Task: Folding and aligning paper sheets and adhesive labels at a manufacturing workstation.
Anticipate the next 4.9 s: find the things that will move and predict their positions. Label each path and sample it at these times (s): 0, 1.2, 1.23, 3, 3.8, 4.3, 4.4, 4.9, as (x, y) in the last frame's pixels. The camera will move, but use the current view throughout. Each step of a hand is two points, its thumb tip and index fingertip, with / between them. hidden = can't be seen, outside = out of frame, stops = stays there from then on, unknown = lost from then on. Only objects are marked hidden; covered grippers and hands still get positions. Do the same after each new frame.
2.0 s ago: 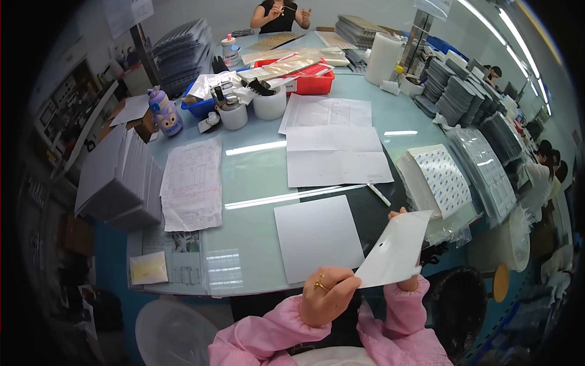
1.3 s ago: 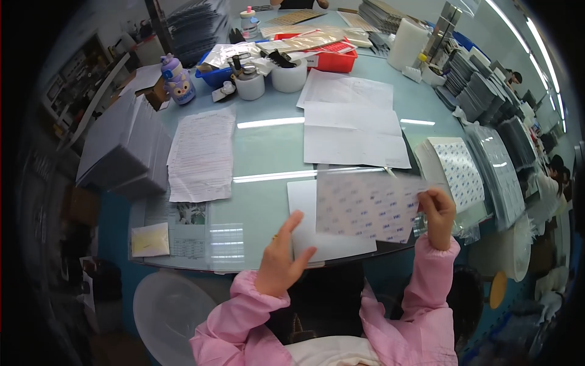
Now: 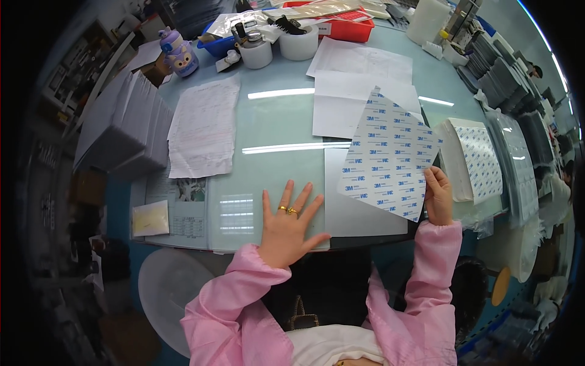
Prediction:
3M printed adhesive sheet: (388, 157) (322, 174) (320, 176) (320, 185) (320, 186) (311, 186) stops
light gray square panel: (361, 206) (300, 191) (300, 191) hidden hidden hidden hidden hidden
left hand: (328, 236)/(320, 197) (283, 240)/(266, 199) (283, 239)/(266, 198) unknown
right hand: (428, 170)/(423, 168) (367, 168)/(362, 167) (365, 169)/(361, 168) (364, 177)/(360, 176) (363, 177)/(359, 175) stops

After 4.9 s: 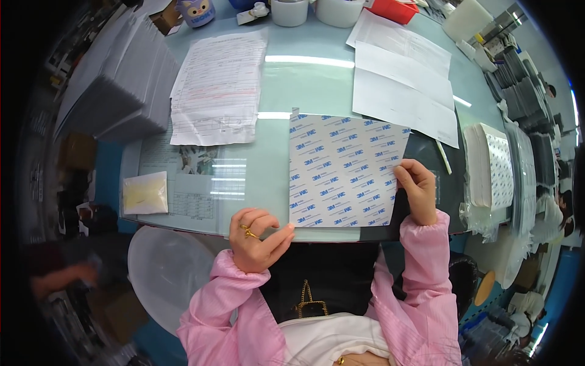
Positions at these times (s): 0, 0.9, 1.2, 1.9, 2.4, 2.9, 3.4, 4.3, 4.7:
left hand: (288, 233)/(290, 228) (282, 234)/(288, 229) (278, 233)/(286, 228) (282, 234)/(286, 231) (286, 237)/(294, 227) (283, 234)/(292, 228) (277, 236)/(287, 230) (318, 246)/(329, 233) (341, 243)/(346, 228)

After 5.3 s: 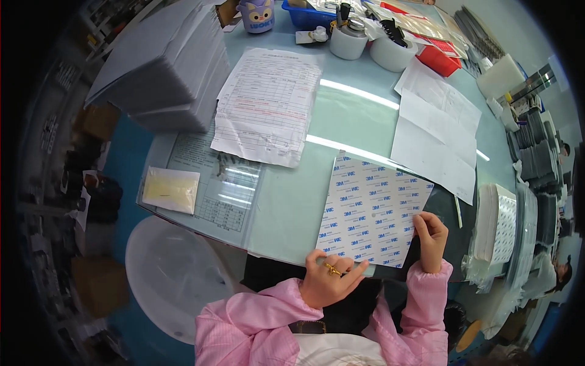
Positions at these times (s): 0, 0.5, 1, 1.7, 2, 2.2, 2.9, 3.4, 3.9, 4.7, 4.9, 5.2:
3M printed adhesive sheet: (373, 210) (372, 210) (372, 215) (375, 215) (377, 216) (379, 215) (383, 215) (381, 216) (384, 208) stops
plastic-wrapped yellow smoothing pad: (171, 189) (171, 189) (171, 189) (310, 271) (327, 261) (343, 260) (381, 270) (385, 268) (391, 252) (395, 234) (396, 229) (400, 219)
left hand: (359, 275)/(365, 263) (358, 275)/(364, 263) (248, 224)/(228, 192) (307, 279)/(322, 275) (324, 271)/(339, 266) (337, 269)/(352, 262) (370, 277)/(385, 267) (377, 273)/(388, 262) (384, 256)/(397, 246) (388, 237)/(400, 225) (388, 234)/(400, 222) (390, 224)/(402, 212)
right hand: (415, 218)/(413, 216) (416, 217)/(413, 216) (419, 217)/(416, 215) (413, 214)/(409, 213) (411, 215)/(407, 213) (411, 215)/(407, 213) (408, 216)/(405, 214) (412, 217)/(413, 213) (411, 217)/(411, 212) (418, 209)/(413, 196) (421, 199)/(416, 184) (422, 196)/(417, 180)

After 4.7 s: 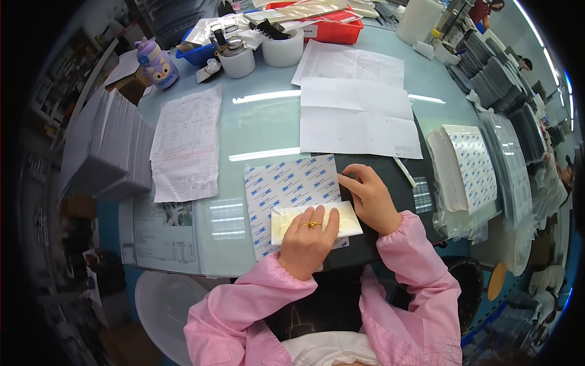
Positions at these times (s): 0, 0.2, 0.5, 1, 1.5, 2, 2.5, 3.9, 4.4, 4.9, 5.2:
3M printed adhesive sheet: (295, 201) (295, 201) (295, 201) (295, 201) (295, 201) (295, 201) (295, 201) (295, 201) (295, 201) (305, 211) (276, 244)
light gray square panel: hidden hidden hidden hidden hidden hidden hidden hidden hidden (306, 209) (277, 240)
plastic-wrapped yellow smoothing pad: (315, 223) (314, 219) (313, 209) (312, 191) (291, 224) (273, 199) (268, 255) (334, 178) (174, 243) (180, 245) (180, 245)
left hand: (325, 227)/(331, 211) (323, 223)/(330, 208) (322, 214)/(329, 198) (318, 195)/(326, 179) (301, 226)/(312, 210) (285, 202)/(293, 186) (278, 253)/(290, 243) (330, 193)/(332, 198) (193, 258)/(190, 238) (278, 260)/(268, 230) (246, 247)/(237, 227)
right hand: (353, 187)/(340, 177) (353, 176)/(339, 164) (353, 173)/(340, 160) (357, 250)/(344, 244) (354, 244)/(345, 240) (355, 245)/(344, 240) unknown

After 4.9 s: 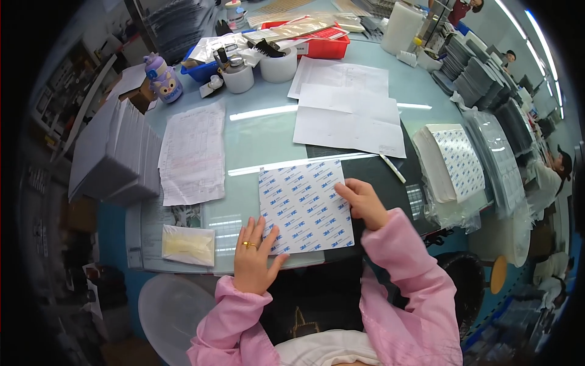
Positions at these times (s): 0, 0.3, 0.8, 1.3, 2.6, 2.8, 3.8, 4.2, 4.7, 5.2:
3M printed adhesive sheet: (306, 207) (282, 234) (288, 242) (289, 242) (317, 267) (315, 268) (297, 231) (297, 239) (291, 236) (296, 238)
light gray square panel: (306, 207) (282, 233) (288, 242) (288, 242) (325, 265) (322, 266) (304, 208) (305, 210) (307, 220) (307, 220)
left hand: (282, 257)/(273, 227) (253, 242)/(244, 225) (257, 247)/(249, 231) (260, 247)/(251, 232) (304, 270)/(295, 251) (303, 269)/(294, 251) (313, 274)/(307, 252) (296, 258)/(290, 232) (314, 277)/(295, 236) (316, 278)/(295, 236)
right hand: (339, 184)/(336, 187) (324, 210)/(319, 216) (335, 227)/(322, 227) (338, 229)/(332, 230) (299, 227)/(297, 224) (297, 231)/(296, 227) (292, 244)/(291, 239) (294, 236)/(289, 225) (282, 201)/(273, 173) (326, 219)/(313, 188)

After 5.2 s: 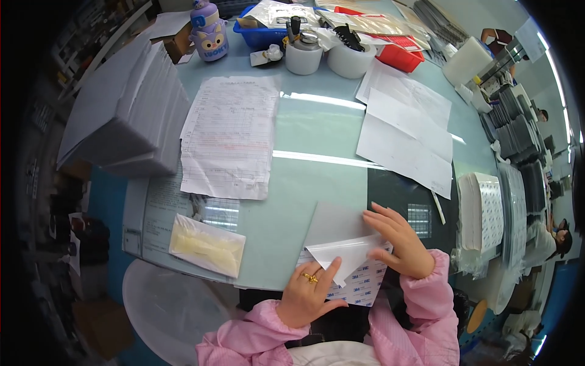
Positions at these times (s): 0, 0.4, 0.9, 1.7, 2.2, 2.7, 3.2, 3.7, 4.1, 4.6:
left hand: (347, 305)/(338, 262) (343, 303)/(349, 284) (353, 294)/(352, 273) (350, 289)/(346, 270) stops
right hand: (374, 249)/(371, 215) (387, 251)/(391, 249) (347, 303)/(349, 299) (389, 253)/(393, 266) stops

